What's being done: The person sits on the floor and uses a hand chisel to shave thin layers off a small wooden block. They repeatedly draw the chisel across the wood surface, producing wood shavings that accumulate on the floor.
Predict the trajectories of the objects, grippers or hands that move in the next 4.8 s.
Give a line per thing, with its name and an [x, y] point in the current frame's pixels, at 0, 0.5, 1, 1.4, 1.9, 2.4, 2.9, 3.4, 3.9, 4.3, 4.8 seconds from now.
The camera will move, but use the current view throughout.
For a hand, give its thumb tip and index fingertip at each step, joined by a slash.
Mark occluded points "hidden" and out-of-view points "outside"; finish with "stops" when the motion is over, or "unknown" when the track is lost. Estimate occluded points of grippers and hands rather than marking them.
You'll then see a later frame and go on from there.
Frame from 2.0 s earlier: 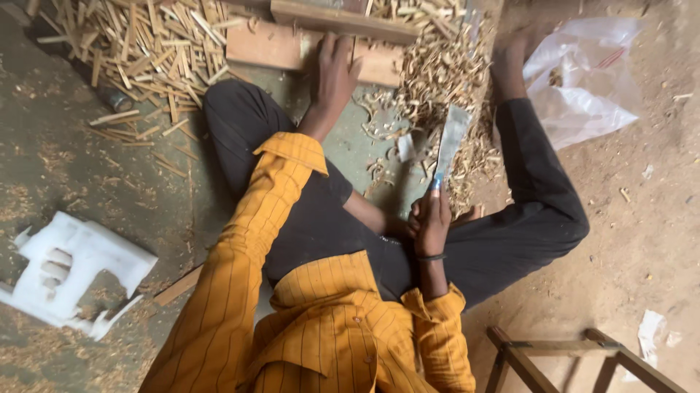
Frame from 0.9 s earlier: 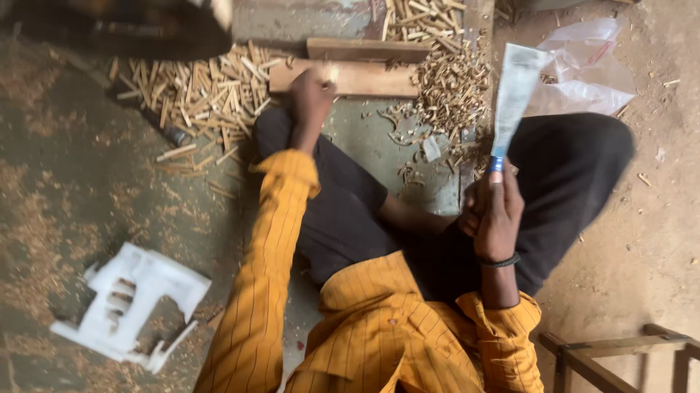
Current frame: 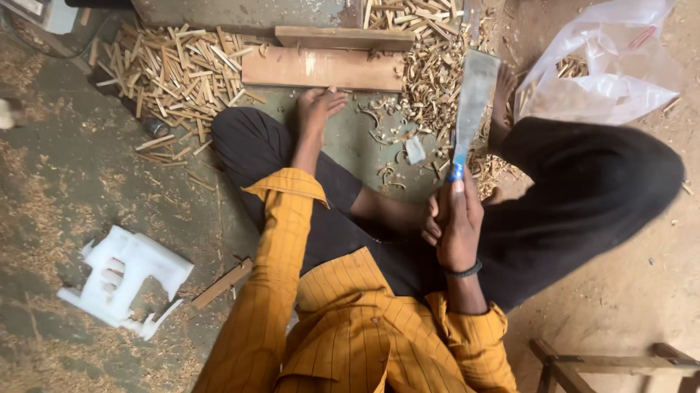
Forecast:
wide-bladed chisel with blue collar: [463, 142] [488, 151] [487, 155] [471, 150] [474, 153] [461, 152] [365, 126] [357, 127] [357, 91] [395, 145] [395, 146]
small wooden strip: hidden hidden hidden [323, 54] [348, 62] stops
left hand: [335, 86]/[338, 89] [385, 25]/[386, 14] outside [327, 59]/[323, 55] [351, 69]/[349, 66] [355, 69]/[355, 67] [392, 154]/[387, 147] [397, 163]/[364, 166] [398, 126]/[369, 129] [352, 71]/[348, 67] [355, 69]/[350, 69]
right hand: [459, 187]/[460, 158] [480, 191]/[473, 166] [481, 194]/[474, 168] [469, 189]/[461, 164] [468, 190]/[463, 169] [449, 188]/[449, 172] [371, 174]/[379, 166] [366, 177]/[372, 177] [359, 135]/[365, 138] [393, 174]/[379, 175] [391, 172]/[385, 167]

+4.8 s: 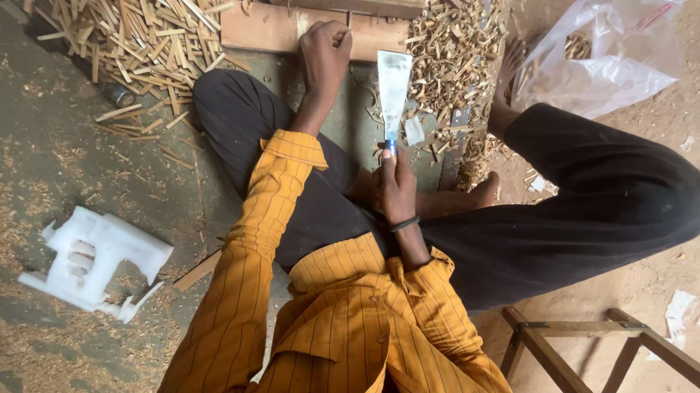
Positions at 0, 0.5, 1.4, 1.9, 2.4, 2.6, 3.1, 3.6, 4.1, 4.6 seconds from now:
wide-bladed chisel with blue collar: [392, 123] [350, 106] [351, 78] [409, 124] [413, 133] [406, 134] [390, 143] [387, 142] [425, 155] [486, 149]
small wooden strip: [349, 23] [346, 36] [346, 36] [346, 36] [328, 51] [337, 70] [356, 106] [357, 109] [345, 101] hidden
left hand: [350, 32]/[344, 32] [395, 141]/[365, 150] [395, 116]/[369, 123] [340, 43]/[329, 26] [323, 63]/[319, 47] [325, 60]/[327, 44] [344, 109]/[344, 105] [346, 114]/[338, 97] [343, 101]/[349, 92] [344, 99]/[335, 90]
right hand: [387, 152]/[380, 146] [360, 157]/[360, 167] [360, 139]/[360, 152] [411, 158]/[396, 167] [413, 166]/[401, 151] [401, 167]/[407, 145] [393, 191]/[407, 158] [391, 193]/[399, 162] [419, 196]/[441, 164] [471, 193]/[495, 159]

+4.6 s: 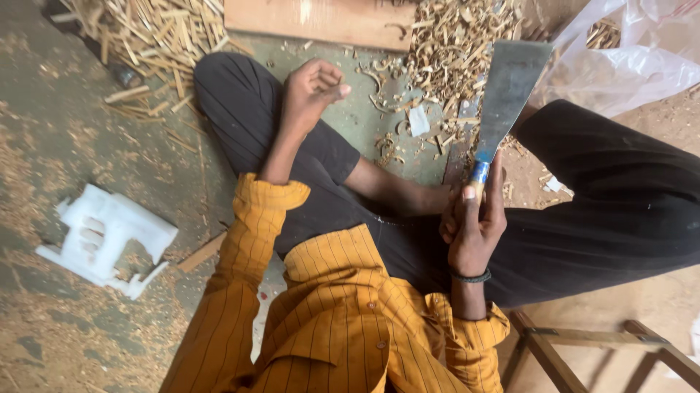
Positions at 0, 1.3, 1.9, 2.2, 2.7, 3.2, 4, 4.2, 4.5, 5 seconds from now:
wide-bladed chisel with blue collar: [490, 142] [466, 145] [457, 134] [447, 127] [343, 89] [348, 91] [352, 75] [353, 50] [354, 46] [410, 119]
small wooden strip: hidden hidden [343, 10] [353, 7] [349, 11] [349, 11] [349, 11] [349, 11] [355, 11] [362, 12]
left hand: [347, 87]/[339, 77] outside [337, 27]/[335, 20] [360, 26]/[349, 20] [399, 129]/[360, 134] [399, 138]/[360, 135] [394, 123]/[362, 115] [396, 101]/[363, 92] [399, 83]/[386, 80] [363, 28]/[357, 17]
right hand: [471, 187]/[500, 152] [440, 188]/[453, 160] [437, 179]/[447, 153] [426, 173]/[446, 145] [355, 151]/[355, 143] [356, 150]/[350, 146] [355, 133]/[354, 128] [360, 112]/[361, 105] [364, 111]/[364, 96] [405, 156]/[420, 127]

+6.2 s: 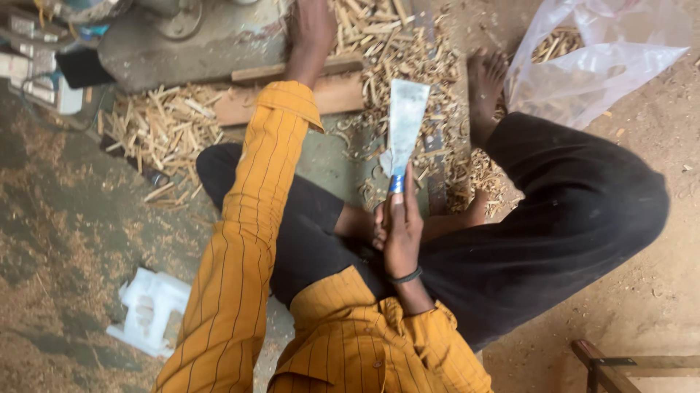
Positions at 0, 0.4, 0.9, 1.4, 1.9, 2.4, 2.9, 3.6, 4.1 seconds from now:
wide-bladed chisel with blue collar: [400, 158] [397, 159] [395, 160] [385, 157] [323, 147] [328, 142] [329, 113] [363, 161] [328, 147]
left hand: outside [324, 8]/outside [321, 1]/outside [315, 99]/[310, 96] [358, 149]/[347, 161] [371, 169]/[348, 174] [366, 138]/[358, 139] [327, 89]/[321, 87] [360, 163]/[345, 174]
right hand: [397, 197]/[413, 165] [394, 197]/[409, 167] [393, 198]/[407, 165] [384, 195]/[399, 164] [344, 195]/[344, 181] [336, 191]/[335, 188] [337, 160]/[341, 155] [366, 191]/[360, 179] [343, 195]/[344, 188]

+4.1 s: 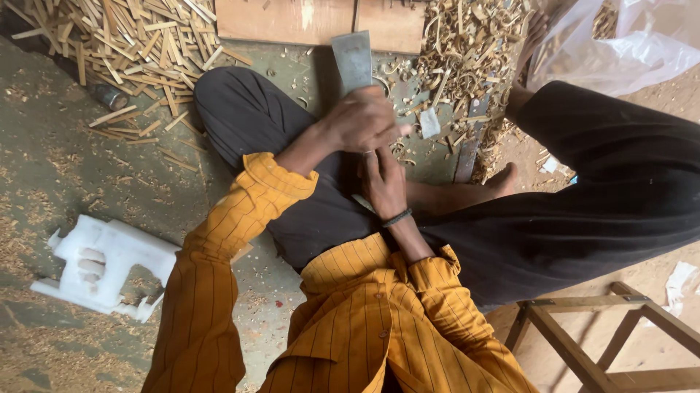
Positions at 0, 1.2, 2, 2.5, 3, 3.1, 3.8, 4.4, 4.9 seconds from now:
wide-bladed chisel with blue collar: [359, 90] [361, 49] [493, 135] [472, 138] [464, 136] [459, 137] [456, 135] [468, 137] [451, 133]
small wooden strip: hidden hidden hidden hidden hidden hidden [320, 8] [350, 10] [362, 8]
left hand: [399, 116]/[371, 124] [405, 88]/[381, 95] [257, 14]/[243, 8] outside outside outside [321, 15]/[319, 8] [354, 17]/[352, 8] [333, 38]/[324, 17]
right hand: [369, 149]/[368, 141] [371, 108]/[364, 109] [476, 179]/[466, 153] [457, 176]/[446, 153] [448, 177]/[437, 154] [446, 176]/[435, 153] [443, 177]/[432, 153] [450, 176]/[441, 153] [435, 171]/[431, 158]

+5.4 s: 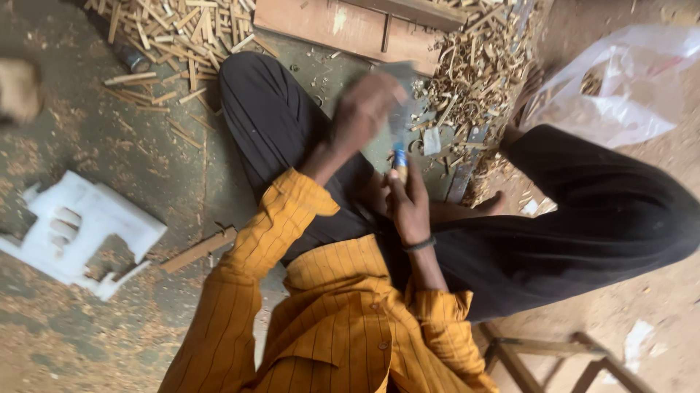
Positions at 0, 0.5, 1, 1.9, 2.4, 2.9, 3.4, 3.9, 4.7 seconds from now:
wide-bladed chisel with blue collar: [399, 136] [375, 99] [378, 77] [417, 141] [377, 107] [372, 100] [378, 65] [373, 91] [432, 127]
left hand: [396, 98]/[395, 102] [407, 144]/[373, 145] [409, 121]/[381, 119] [386, 34]/[378, 29] [402, 132]/[396, 124] [398, 140]/[372, 142] [409, 102]/[380, 105] [400, 131]/[373, 134] [391, 50]/[390, 46]
right hand: [394, 172]/[397, 159] [377, 155]/[372, 161] [375, 134]/[376, 137] [410, 172]/[394, 171] [379, 158]/[376, 157] [373, 150]/[376, 150] [378, 113]/[377, 122] [375, 144]/[376, 150] [428, 161]/[401, 167]

